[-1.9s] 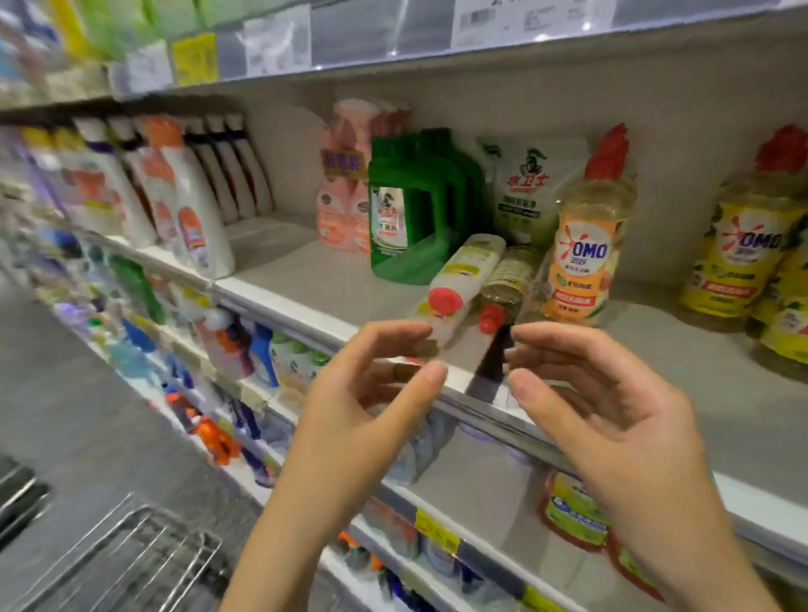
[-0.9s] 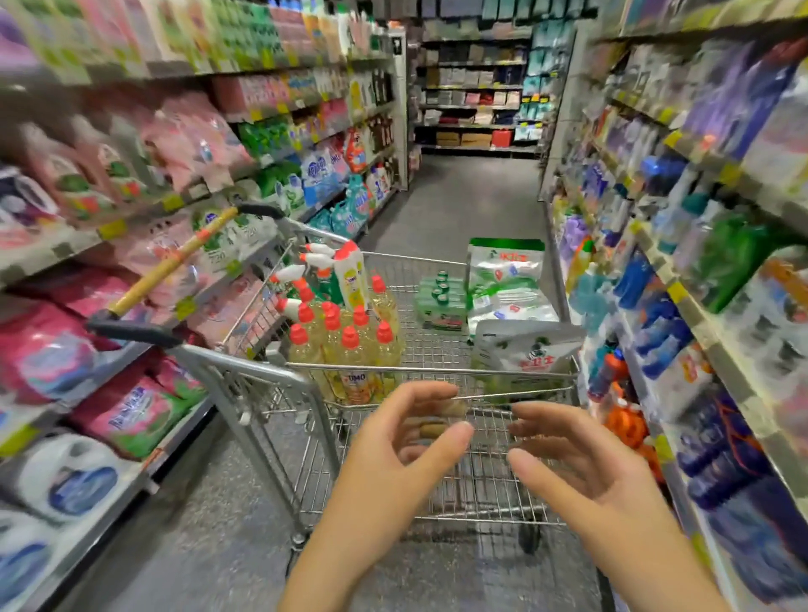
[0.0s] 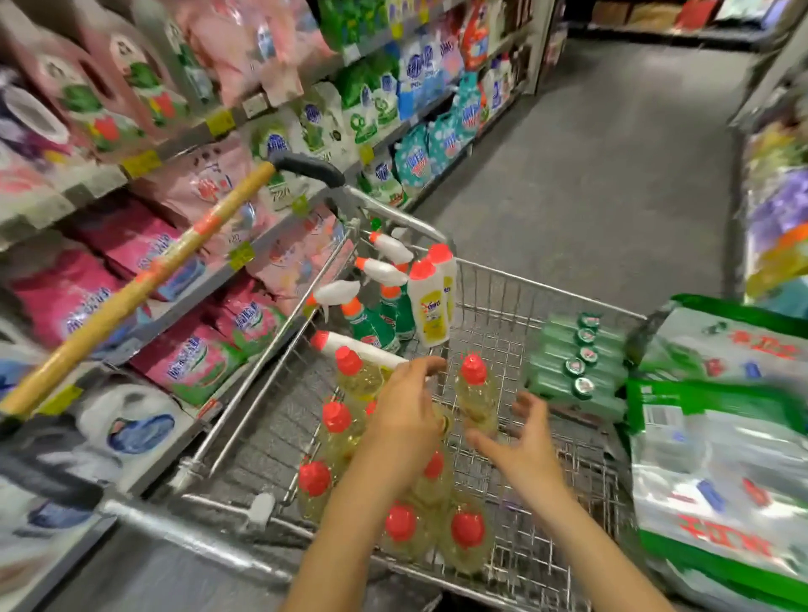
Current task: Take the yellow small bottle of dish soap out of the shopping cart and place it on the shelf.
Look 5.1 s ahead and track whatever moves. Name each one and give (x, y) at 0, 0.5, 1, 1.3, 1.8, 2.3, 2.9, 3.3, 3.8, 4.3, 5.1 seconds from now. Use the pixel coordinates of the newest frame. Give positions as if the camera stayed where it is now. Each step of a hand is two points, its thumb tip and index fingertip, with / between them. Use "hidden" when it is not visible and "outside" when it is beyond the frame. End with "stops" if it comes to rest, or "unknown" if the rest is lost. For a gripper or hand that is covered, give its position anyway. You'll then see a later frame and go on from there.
orange-label OMO dish soap bottle: (476, 397) (475, 396) (516, 355) (535, 318) (542, 330) outside hidden hidden hidden hidden hidden
left hand: (421, 382)/(443, 353) (448, 385)/(470, 356) (471, 358)/(480, 335) (525, 316)/(533, 299) (530, 319)/(544, 304) outside unknown
right hand: (462, 432)/(511, 386) (458, 416)/(486, 382) (504, 356)/(526, 332) (547, 310)/(572, 271) (541, 346)/(591, 269) unknown

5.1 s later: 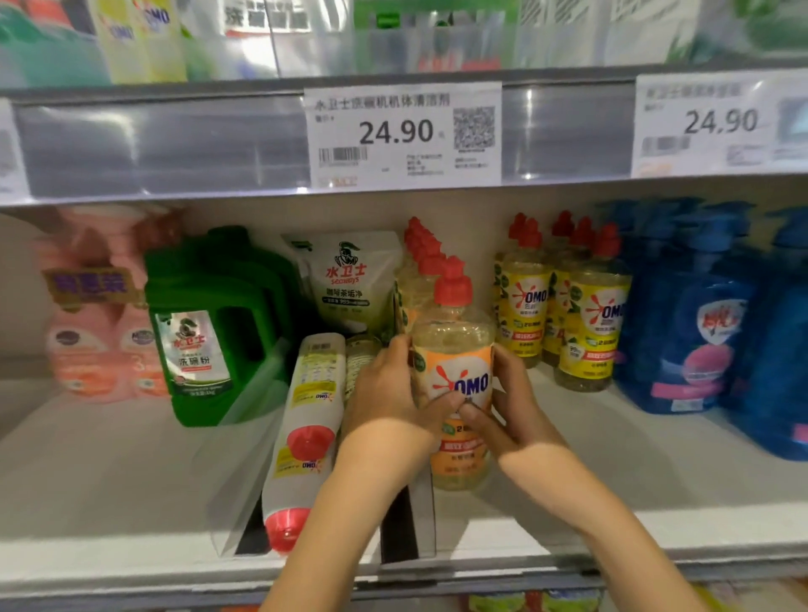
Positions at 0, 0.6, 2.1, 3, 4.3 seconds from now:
orange-label OMO dish soap bottle: (453, 382) (444, 368) hidden hidden hidden
left hand: (459, 389)/(426, 335) (447, 369)/(417, 336) unknown
right hand: (453, 404)/(467, 350) (445, 383)/(457, 335) unknown

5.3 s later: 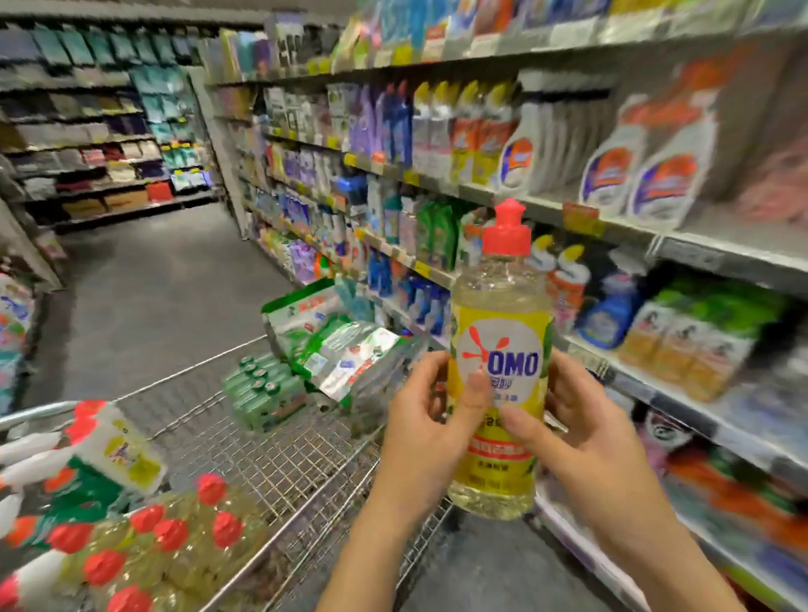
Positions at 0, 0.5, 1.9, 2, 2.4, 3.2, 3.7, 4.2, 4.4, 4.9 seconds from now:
yellow-label OMO dish soap bottle: (499, 372) outside outside outside outside outside outside outside hidden hidden
left hand: (497, 371)/(485, 358) outside outside outside outside outside outside outside outside outside
right hand: (500, 416)/(514, 341) outside outside outside outside outside outside outside outside outside

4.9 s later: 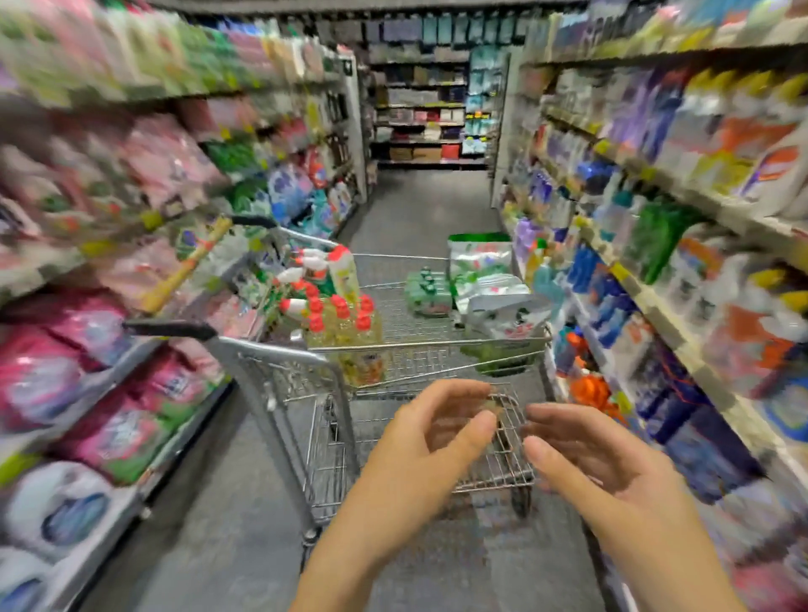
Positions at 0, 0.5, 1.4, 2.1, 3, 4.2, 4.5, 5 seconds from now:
orange-label OMO dish soap bottle: (369, 321) (369, 321) (370, 324) (386, 254) (384, 217) (562, 317) outside hidden
left hand: (496, 417)/(500, 394) (385, 309)/(384, 298) (340, 287)/(348, 278) (371, 268)/(371, 255) (388, 221)/(383, 224) (557, 338)/(582, 337) outside unknown
right hand: (529, 463)/(521, 425) (406, 312)/(405, 304) (353, 326)/(365, 311) (383, 251)/(396, 244) (388, 220)/(390, 211) (555, 335)/(599, 310) outside unknown

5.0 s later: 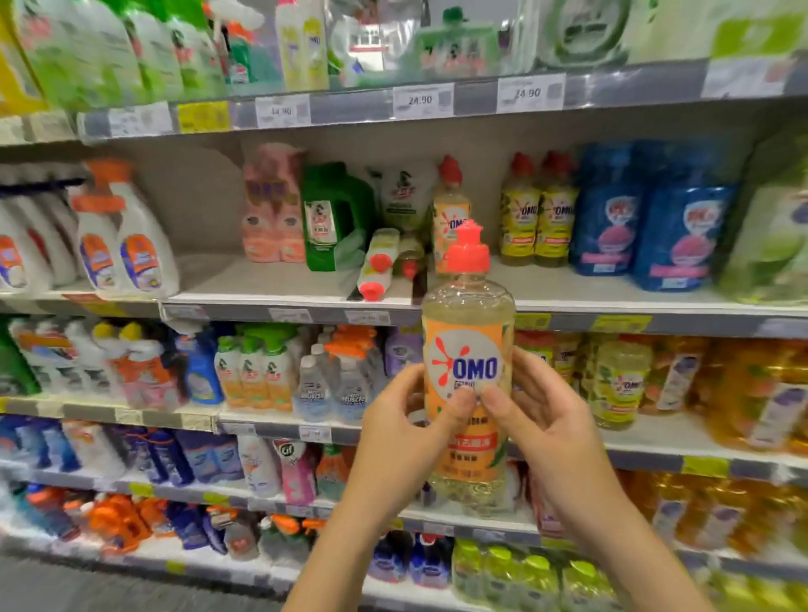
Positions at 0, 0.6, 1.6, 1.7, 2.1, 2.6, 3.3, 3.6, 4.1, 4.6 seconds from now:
orange-label OMO dish soap bottle: (468, 372) (466, 236) (456, 238) stops
left hand: (473, 391)/(465, 371) (467, 241)/(460, 225) (450, 255)/(439, 219) (453, 254)/(439, 220) (461, 244)/(435, 212) (434, 254)/(419, 237) (5, 466)/outside outside unknown
right hand: (486, 393)/(484, 343) (470, 245)/(473, 223) (460, 245)/(466, 221) (459, 245)/(465, 221) (462, 242)/(473, 217) (457, 244)/(456, 225) (26, 451)/(14, 419) outside outside outside

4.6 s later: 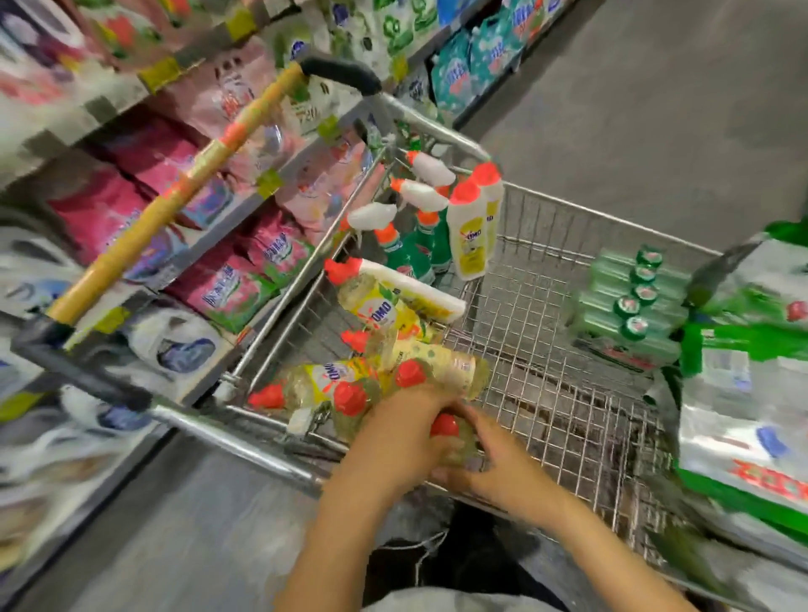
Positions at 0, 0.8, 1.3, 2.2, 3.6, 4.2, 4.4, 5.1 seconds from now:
orange-label OMO dish soap bottle: (449, 443) (580, 331) outside hidden hidden hidden hidden hidden
left hand: (460, 443)/(474, 410) (565, 382)/(588, 303) outside unknown
right hand: (424, 472)/(434, 403) (567, 347)/(635, 255) outside unknown

